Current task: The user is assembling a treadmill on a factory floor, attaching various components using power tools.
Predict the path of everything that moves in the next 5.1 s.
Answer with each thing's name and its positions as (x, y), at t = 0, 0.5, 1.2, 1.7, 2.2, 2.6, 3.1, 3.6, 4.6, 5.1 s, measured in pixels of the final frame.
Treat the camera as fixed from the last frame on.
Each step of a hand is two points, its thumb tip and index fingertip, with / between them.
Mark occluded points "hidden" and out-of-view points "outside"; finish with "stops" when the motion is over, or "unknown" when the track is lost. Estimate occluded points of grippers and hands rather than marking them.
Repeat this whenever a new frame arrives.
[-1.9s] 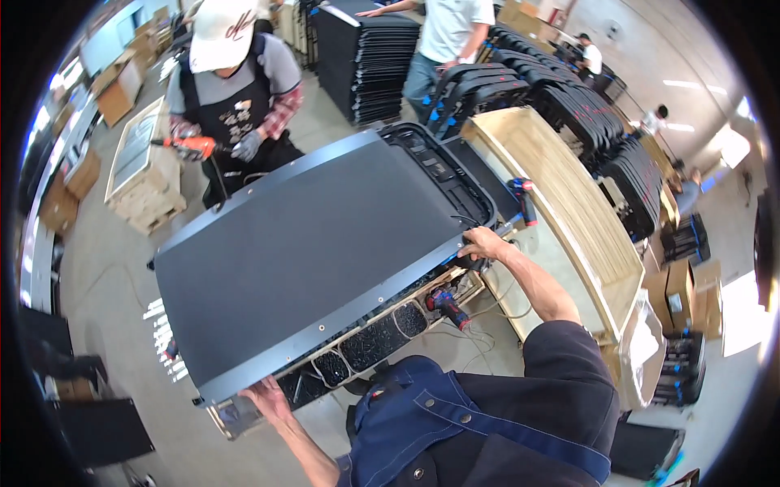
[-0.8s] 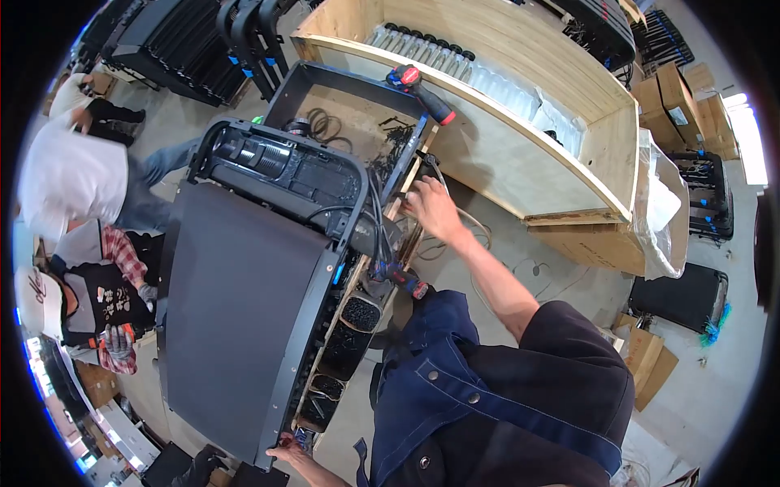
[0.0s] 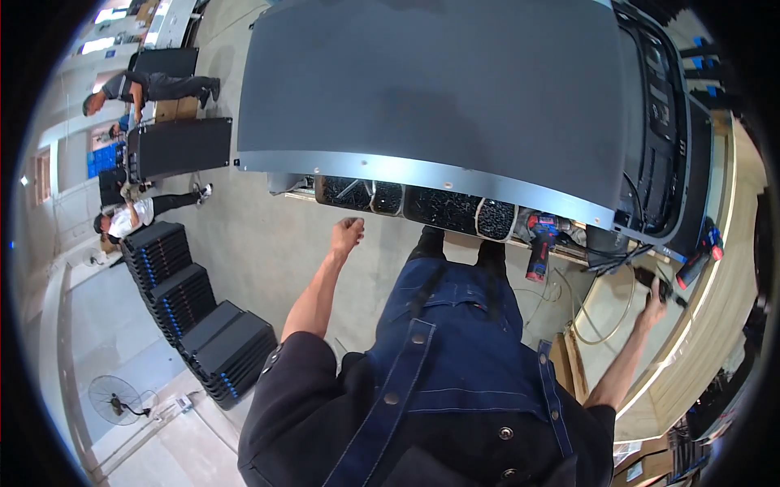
black pneumatic screwdriver: (654, 284) (640, 387) (413, 231) (453, 216) (333, 185) (300, 117) (263, 150) (278, 175) (284, 176) (324, 156)
left hand: (364, 219)/(364, 223) (368, 193)/(363, 191) (360, 227)/(376, 215) (378, 230)/(371, 220) (377, 154)/(390, 159) (386, 146)/(401, 150) (329, 161)/(347, 164) (327, 162)/(348, 164) (316, 162)/(340, 148) (302, 165)/(328, 154)
right hand: (659, 279)/(660, 279) (656, 416)/(664, 366) (431, 214)/(448, 176) (482, 190)/(492, 165) (348, 170)/(352, 125) (320, 116)/(326, 86) (313, 166)/(293, 145) (323, 168)/(324, 131) (331, 162)/(326, 125) (374, 181)/(398, 148)

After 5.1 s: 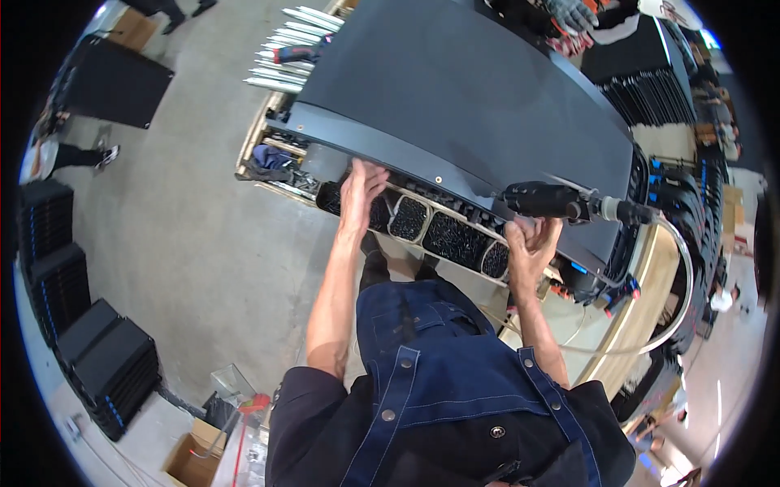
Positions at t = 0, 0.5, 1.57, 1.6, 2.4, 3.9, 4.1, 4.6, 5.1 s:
black pneumatic screwdriver: (558, 202) (556, 205) (556, 205) (556, 205) (556, 205) (554, 200) (556, 205) (552, 191) (599, 213)
L-shaped metal socket wrench: (372, 204) (372, 204) (468, 315) (471, 317) (484, 275) (468, 239) (470, 239) (417, 222) (372, 209)
left hand: (356, 162)/(373, 161) (372, 209)/(370, 200) (474, 264)/(467, 263) (479, 265)/(470, 263) (484, 271)/(482, 265) (484, 204)/(480, 194) (486, 205)/(480, 193) (448, 206)/(446, 203) (433, 206)/(435, 205)
right hand: (511, 223)/(541, 205) (403, 234)/(403, 227) (497, 265)/(484, 259) (500, 267)/(488, 261) (501, 269)/(493, 264) (518, 214)/(535, 184) (519, 217)/(536, 189) (505, 182)/(535, 154) (569, 200)/(594, 177)

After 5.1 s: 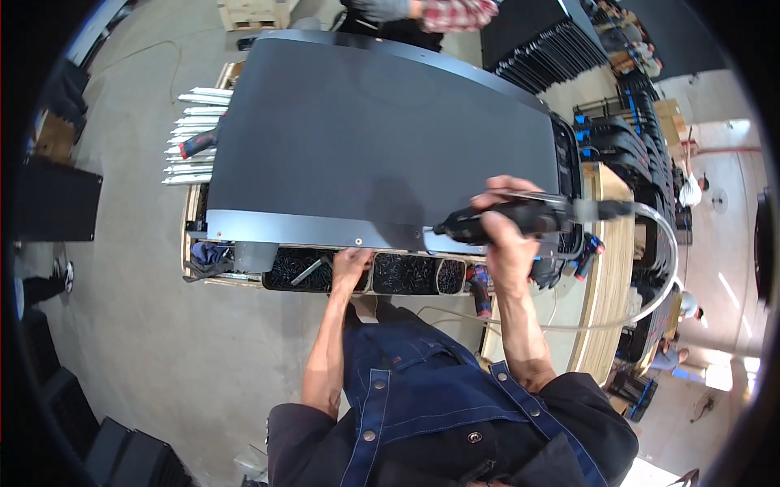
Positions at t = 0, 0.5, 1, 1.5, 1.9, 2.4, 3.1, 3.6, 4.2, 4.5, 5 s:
black pneumatic screwdriver: (518, 219) (583, 333) (555, 277) (550, 274) (550, 274) (550, 274) (550, 274) hidden hidden hidden hidden
orange pneumatic screwdriver: hidden hidden (532, 274) (532, 274) (519, 287) (547, 302) (571, 338) (571, 320) (595, 300) (602, 295) (613, 271)
handful of small black screws: hidden hidden hidden hidden hidden (392, 276) (392, 282) (462, 309) (512, 299) (523, 295) (535, 269)
left hand: (369, 250)/(371, 247) (364, 223)/(371, 222) (394, 292)/(389, 294) (384, 271)/(368, 256) (387, 278)/(383, 265) (397, 279)/(395, 269) (390, 270)/(398, 266) (467, 293)/(472, 297) (515, 286)/(517, 287) (525, 277)/(529, 279) (536, 246)/(540, 256)
right hand: (484, 217)/(504, 182) (573, 325)/(577, 329) (543, 274)/(548, 272) (545, 312)/(539, 312) (510, 279)/(512, 276) (543, 299)/(546, 298) (594, 333)/(583, 322) (576, 313)/(576, 295) (597, 295)/(597, 282) (602, 289)/(602, 278) (596, 262)/(610, 252)

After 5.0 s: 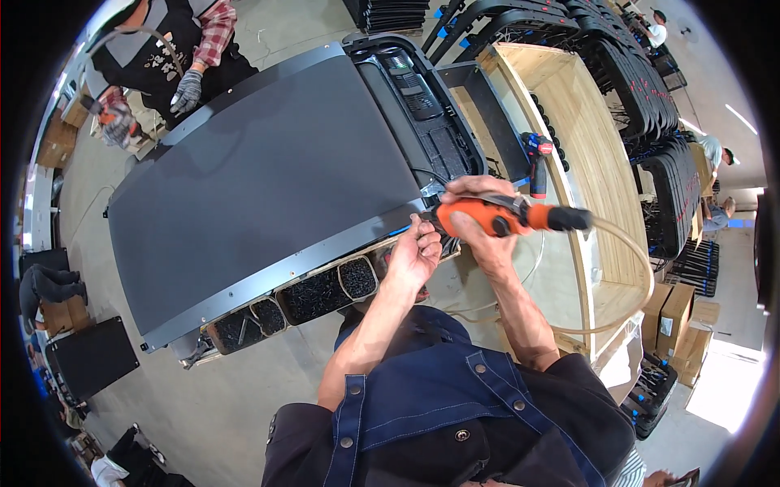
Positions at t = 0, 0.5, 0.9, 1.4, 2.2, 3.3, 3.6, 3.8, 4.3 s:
orange pneumatic screwdriver: (490, 217) (436, 168) (446, 171) (460, 197) (396, 254) (282, 280) (287, 310) (284, 306) (232, 323)
handful of small black screws: (422, 241) (402, 291) (392, 298) (371, 293) (328, 299) (305, 328) (293, 329) (283, 330) (246, 331)
left hand: (411, 213)/(419, 223) (393, 270)/(403, 269) (389, 276)/(401, 275) (366, 274)/(372, 266) (323, 290)/(333, 285) (296, 313)/(307, 310) (280, 312)/(292, 314) (266, 316)/(280, 319) (229, 317)/(243, 316)
right hand: (450, 217)/(471, 187) (397, 197)/(397, 172) (404, 195)/(405, 169) (423, 211)/(421, 177) (382, 242)/(392, 212) (264, 290)/(256, 261) (280, 316)/(279, 276) (278, 310)/(275, 271) (225, 325)/(222, 289)

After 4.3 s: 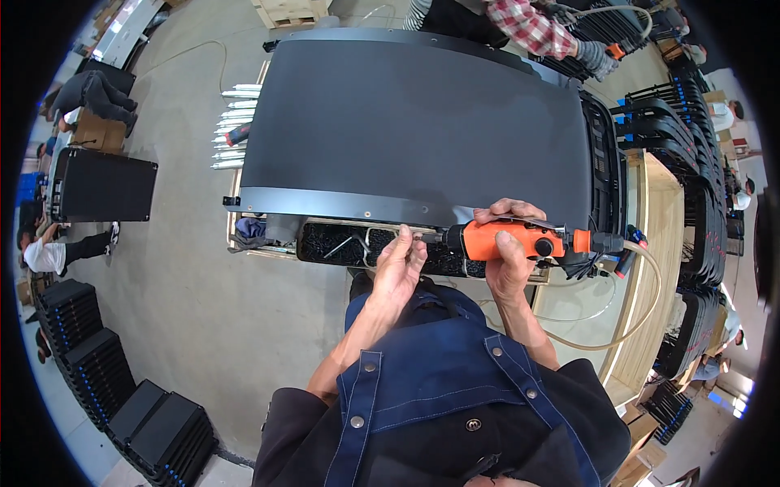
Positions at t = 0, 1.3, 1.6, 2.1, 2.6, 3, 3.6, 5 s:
orange pneumatic screwdriver: (509, 240) (397, 210) (417, 224) (350, 201) (217, 194) (215, 196) (367, 237) (567, 267)
handful of small black screws: (409, 251) (347, 267) (347, 260) (305, 233) hidden hidden hidden hidden
left hand: (402, 227)/(413, 235) (340, 249)/(352, 251) (338, 242)/(346, 245) (292, 226)/(301, 223) (268, 211)/(279, 216) (276, 225)/(288, 240) (331, 251)/(339, 259) (585, 309)/(579, 310)
right hand: (502, 237)/(518, 207) (372, 218)/(387, 176) (411, 227)/(426, 187) (342, 187)/(359, 159) (212, 208)/(201, 186) (212, 212)/(200, 193) (338, 238)/(369, 212) (596, 317)/(584, 305)

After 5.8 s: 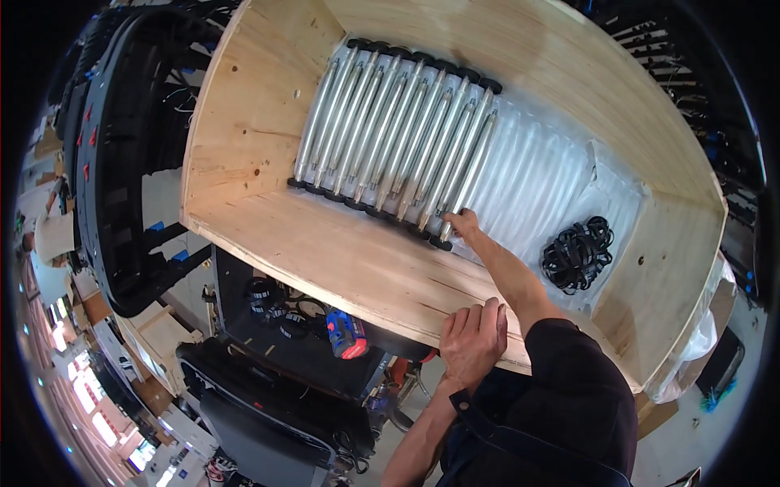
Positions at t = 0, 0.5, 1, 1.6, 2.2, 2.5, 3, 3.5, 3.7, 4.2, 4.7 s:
steel roller with black pulley: (470, 174) (480, 312) outside (347, 475) (372, 481) outside (247, 471) (191, 397) (189, 401) (319, 481) (318, 480)
small black drive belt: hidden hidden hidden (312, 318) outside outside (214, 408) (157, 350) (170, 387) (197, 417) (187, 401)
treadmill deck with black running belt: (262, 444) (262, 444) (262, 444) (262, 444) (262, 444) (262, 444) (262, 444) (282, 439) (277, 444) (294, 432) (274, 435)
left hand: (501, 311)/(494, 304) (469, 397)/(467, 404) outside (341, 479)/(344, 460) (358, 485)/(339, 458) outside/(334, 474) (211, 455)/(201, 449) (210, 409)/(205, 412) (202, 418)/(194, 421) (342, 471)/(341, 467) (336, 472)/(338, 470)
right hand: (445, 218)/(453, 219) (532, 388)/(530, 347) (328, 376)/(331, 360) (324, 323)/(317, 313) outside outside/(350, 483) (219, 428)/(214, 398) (153, 368)/(166, 344) (169, 402)/(179, 378) (195, 431)/(199, 411) (181, 402)/(185, 386)

